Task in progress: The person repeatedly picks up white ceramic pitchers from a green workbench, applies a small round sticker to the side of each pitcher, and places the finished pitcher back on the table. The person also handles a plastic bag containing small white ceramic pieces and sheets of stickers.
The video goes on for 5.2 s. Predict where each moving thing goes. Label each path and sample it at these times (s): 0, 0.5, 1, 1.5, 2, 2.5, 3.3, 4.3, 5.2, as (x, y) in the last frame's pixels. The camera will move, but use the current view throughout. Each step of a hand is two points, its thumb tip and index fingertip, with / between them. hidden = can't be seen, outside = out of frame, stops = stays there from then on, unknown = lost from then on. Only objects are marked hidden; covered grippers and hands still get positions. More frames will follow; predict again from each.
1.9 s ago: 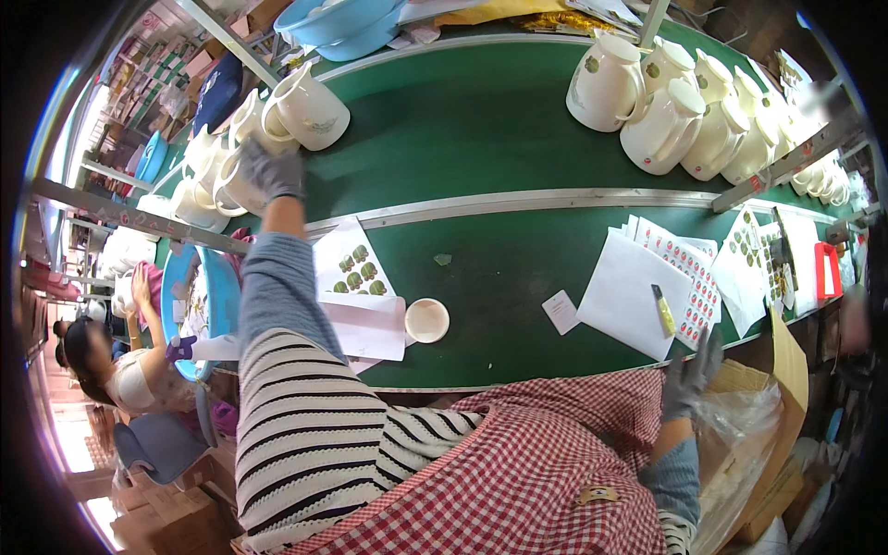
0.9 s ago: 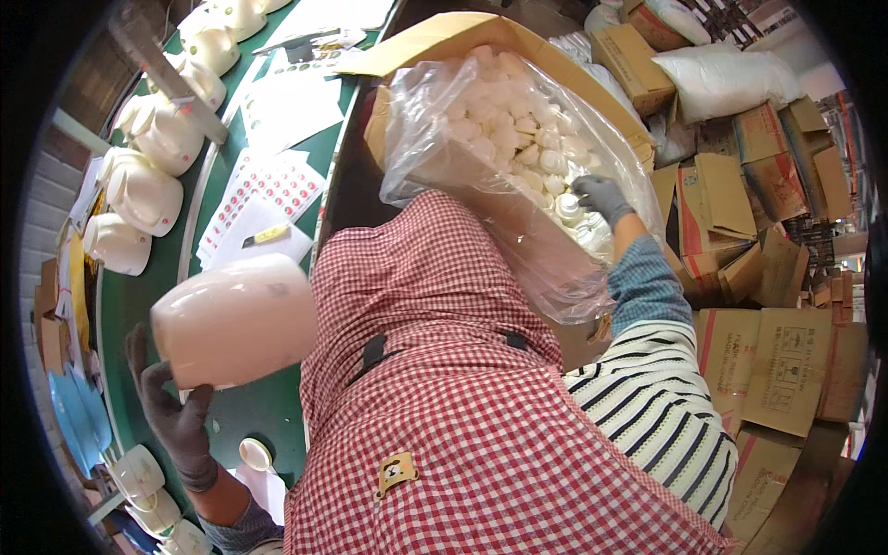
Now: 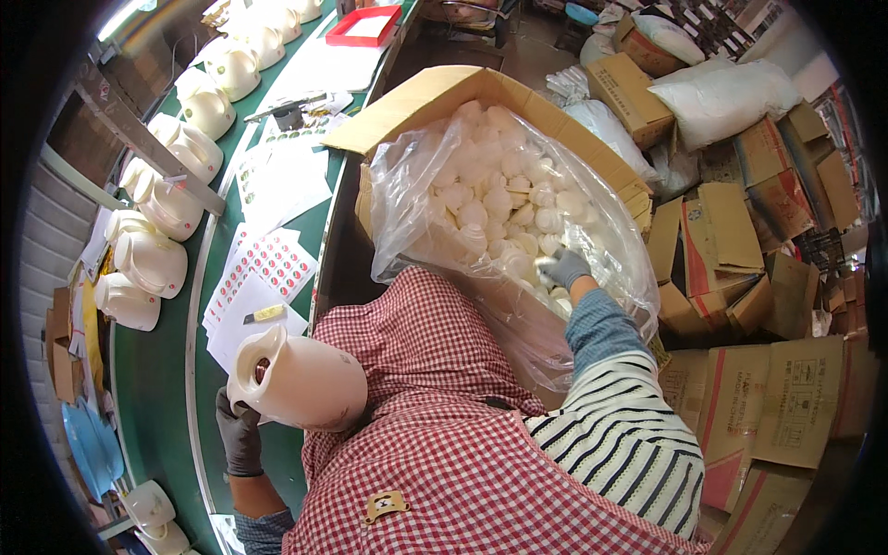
white pitcher: (298, 382) (356, 371) (351, 369) (350, 375) (349, 375) (351, 375) (196, 407) stops
white round lid: (547, 271) (350, 351) (343, 386) (353, 382) (370, 364) (388, 355) (166, 415) (168, 423) (168, 423)
yellow utility knife: (265, 315) (265, 315) (265, 315) (265, 315) (265, 315) (265, 315) (264, 305) hidden (289, 328)
blank white paper sheet: (253, 326) (253, 326) (253, 326) (253, 326) (253, 326) (253, 326) (253, 326) (255, 427) (434, 550)
left hand: (257, 405)/(245, 388) (333, 402)/(317, 393) (347, 398)/(328, 389) (356, 399)/(340, 383) (358, 396)/(342, 380) (381, 393)/(363, 376) (210, 436)/(195, 430) (269, 467)/(258, 463) (464, 549)/(467, 549)
right hand: (538, 269)/(552, 261) (380, 363)/(378, 327) (387, 378)/(324, 345) (404, 381)/(345, 350) (405, 376)/(365, 307) (401, 356)/(393, 305) (271, 305)/(271, 276) (333, 290)/(326, 282) (309, 308)/(308, 304)

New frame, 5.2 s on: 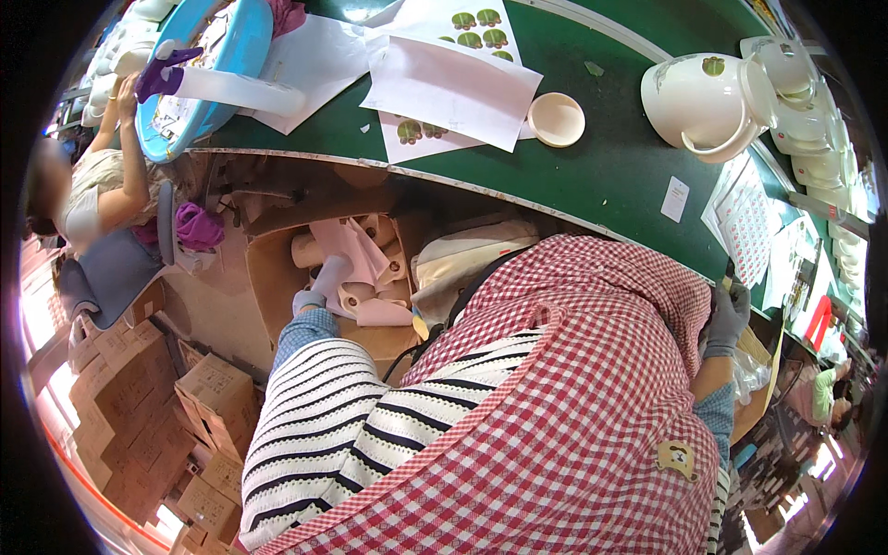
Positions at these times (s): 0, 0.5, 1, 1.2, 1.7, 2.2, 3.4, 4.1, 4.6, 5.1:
white pitcher: (705, 105) (705, 105) (705, 105) (705, 105) (705, 105) (705, 105) (705, 105) (705, 105) (747, 270) (696, 316)
white round lid: (759, 93) (759, 93) (759, 93) (759, 93) (759, 93) (759, 93) (759, 93) (759, 93) (814, 246) hidden
yellow utility knife: (728, 277) (741, 311) (761, 321) (759, 294) (762, 259) (772, 295) (729, 175) (770, 278) (761, 380) (728, 396)
stack of red sticker sheets: (742, 219) (742, 219) (742, 219) (729, 221) (723, 208) (726, 222) (742, 227) stops
round red and green sticker: hidden hidden hidden hidden hidden hidden hidden (750, 260) (743, 352) (704, 366)
left hand: (323, 307)/(321, 309) (379, 254)/(383, 256) (709, 196)/(703, 151) (711, 193)/(695, 140) (720, 180)/(702, 133) (690, 183)/(702, 149) (689, 225)/(705, 207) (672, 185)/(671, 147) (800, 252)/(786, 245) (751, 302)/(744, 302)
right hand: (720, 285)/(724, 286) (727, 313)/(732, 314) (743, 302)/(745, 300) (745, 281)/(745, 282) (745, 249)/(744, 248) (753, 283)/(757, 275) (721, 170)/(718, 181) (755, 265)/(739, 278) (750, 358)/(728, 363) (714, 372)/(687, 382)

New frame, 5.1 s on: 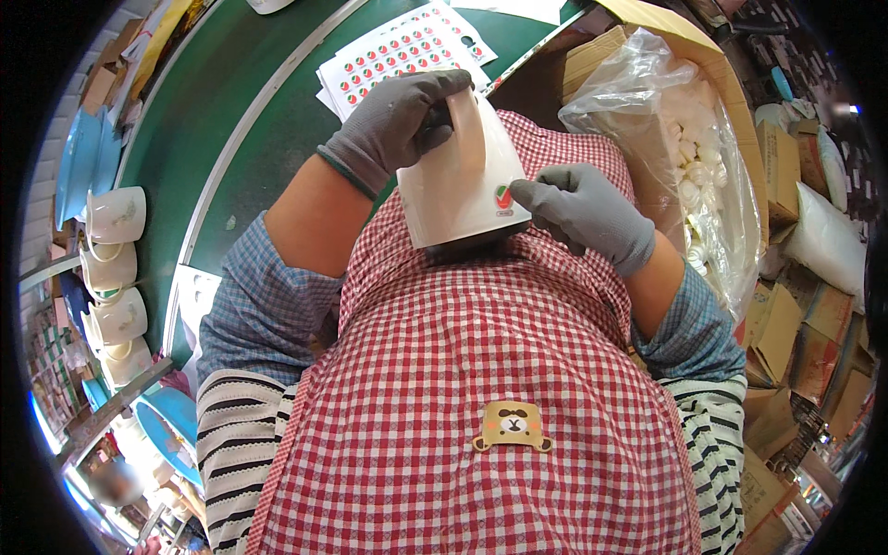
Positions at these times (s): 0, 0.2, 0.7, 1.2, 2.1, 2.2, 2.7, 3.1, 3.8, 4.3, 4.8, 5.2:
white pitcher: (461, 173) (463, 173) (462, 171) (463, 174) (208, 29) (206, 29) (215, 10) (229, 6) stops
white pitcher: (117, 215) (117, 215) (117, 215) (117, 215) (117, 215) (117, 215) (117, 215) (124, 214) (186, 119) (438, 202) (406, 192) (456, 172)
white round lid: hidden hidden hidden hidden (185, 8) (184, 8) outside outside stops
white round lid: hidden hidden hidden hidden hidden hidden hidden hidden hidden (668, 242) (716, 193) (616, 273)
yellow utility knife: (524, 191) (510, 188) (507, 184) (522, 154) (411, 63) (409, 64) (423, 63) (427, 55) stops
round red and green sticker: (502, 197) (488, 195) (484, 196) (479, 195) (245, 49) (243, 48) hidden hidden hidden hidden hidden hidden
left hand: (451, 90)/(463, 92) (464, 87)/(472, 89) (459, 72)/(472, 85) (441, 121)/(456, 83) (251, 26)/(246, 29) (247, 24)/(241, 28) (215, 26)/(206, 30) (114, 242)/(92, 241) (135, 149)/(138, 149) (349, 210)/(338, 191) (328, 184)/(316, 150) (371, 162)/(362, 125)
right hand: (511, 187)/(529, 220) (498, 187)/(516, 209) (492, 183)/(519, 206) (494, 169)/(543, 173) (420, 106)/(426, 63) (420, 106)/(427, 64) (439, 109)/(446, 67) (488, 95)/(491, 55) (722, 227)/(716, 225) (669, 231)/(674, 237) (707, 205)/(716, 195) (601, 294)/(617, 262)

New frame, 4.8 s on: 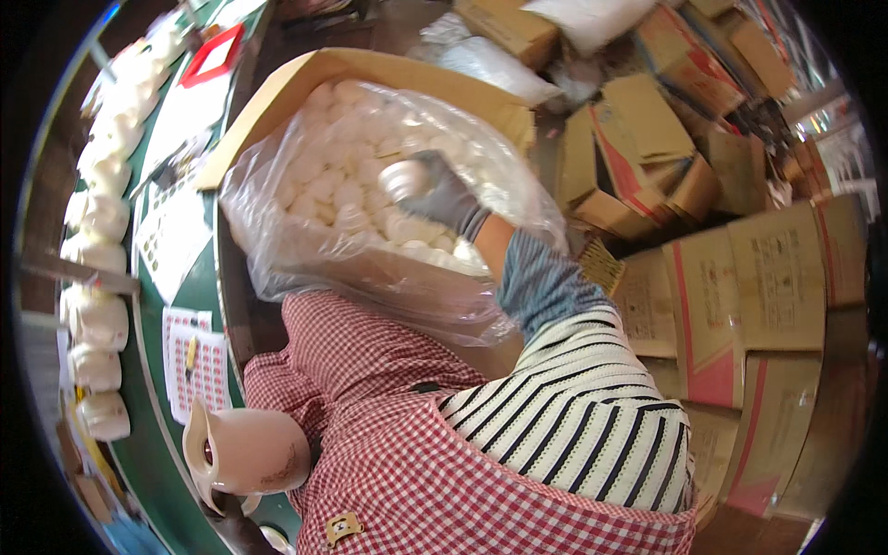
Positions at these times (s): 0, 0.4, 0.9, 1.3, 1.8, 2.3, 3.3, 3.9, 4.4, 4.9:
white pitcher: (250, 451) (242, 433) (285, 419) (289, 415) (287, 419) (288, 418) (289, 417) (271, 420) (174, 480) (180, 483)
white round lid: (402, 180) (388, 366) (341, 368) (258, 455) (272, 439) (276, 435) (291, 416) (292, 362) (153, 494) (163, 497)
left hand: (222, 484)/(205, 471) (213, 474)/(199, 454) (274, 451)/(263, 450) (286, 443)/(271, 445) (292, 449)/(274, 431) (293, 443)/(277, 434) (301, 435)/(287, 433) (304, 442)/(283, 423) (198, 495)/(188, 497) (244, 476)/(232, 478)
right hand: (403, 203)/(407, 178) (394, 382)/(379, 351) (374, 378)/(339, 315) (322, 449)/(240, 407) (344, 426)/(271, 418) (342, 420)/(266, 411) (327, 408)/(276, 354) (288, 337)/(293, 304) (198, 348)/(191, 332) (188, 344)/(185, 335)

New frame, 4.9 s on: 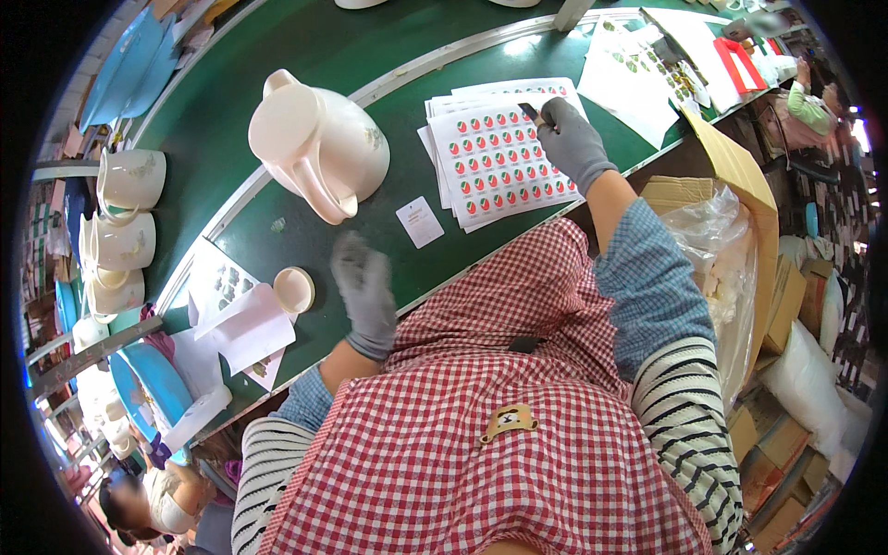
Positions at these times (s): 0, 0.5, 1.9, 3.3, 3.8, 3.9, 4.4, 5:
white pitcher: (323, 146) (323, 146) (323, 146) (563, 332) (568, 335) (567, 333) (499, 166) outside
white round lid: (284, 123) (284, 123) (284, 123) hidden hidden hidden (454, 67) outside
yellow utility knife: (538, 118) (478, 140) (497, 153) (595, 380) (606, 377) (623, 372) (608, 222) (500, 127)
round red and green sticker: hidden hidden (485, 154) (566, 354) (563, 354) (563, 354) (502, 226) (478, 78)
left hand: (391, 255)/(365, 227) (486, 208)/(485, 174) (473, 228)/(471, 203) (609, 254)/(603, 253) (613, 264)/(603, 258) (608, 259)/(600, 256) (466, 119)/(476, 111) (471, 5)/outside
right hand: (538, 126)/(541, 116) (478, 140)/(486, 137) (494, 152)/(508, 167) (584, 362)/(585, 363) (578, 363)/(613, 357) (589, 360)/(623, 346) (585, 228)/(608, 182) (499, 167)/(520, 123)

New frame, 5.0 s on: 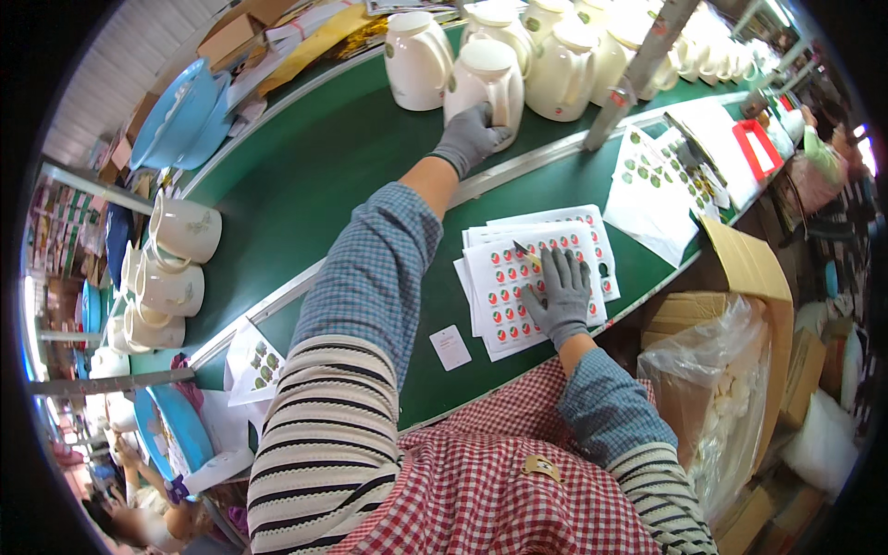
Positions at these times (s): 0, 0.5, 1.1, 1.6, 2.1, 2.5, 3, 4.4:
white pitcher: (186, 229) (186, 229) (206, 206) (583, 382) (575, 424) (580, 418) (602, 484) (595, 484)
white round lid: hidden hidden hidden hidden hidden (704, 440) (636, 506) (637, 499)
round red and green sticker: (513, 220) (504, 141) stops
left hand: (509, 129)/(497, 117) (200, 219)/(177, 225) (210, 195)/(203, 196) (489, 388)/(494, 359) (515, 463)/(500, 430) (516, 434)/(520, 420) (562, 493)/(561, 478) (566, 497)/(573, 480)
right hand: (527, 292)/(549, 250) (544, 288)/(565, 248) (686, 449)/(700, 437) (737, 459)/(729, 455) (656, 435)/(668, 425) (702, 439)/(713, 433) (635, 504)/(667, 477) (613, 519)/(666, 469)

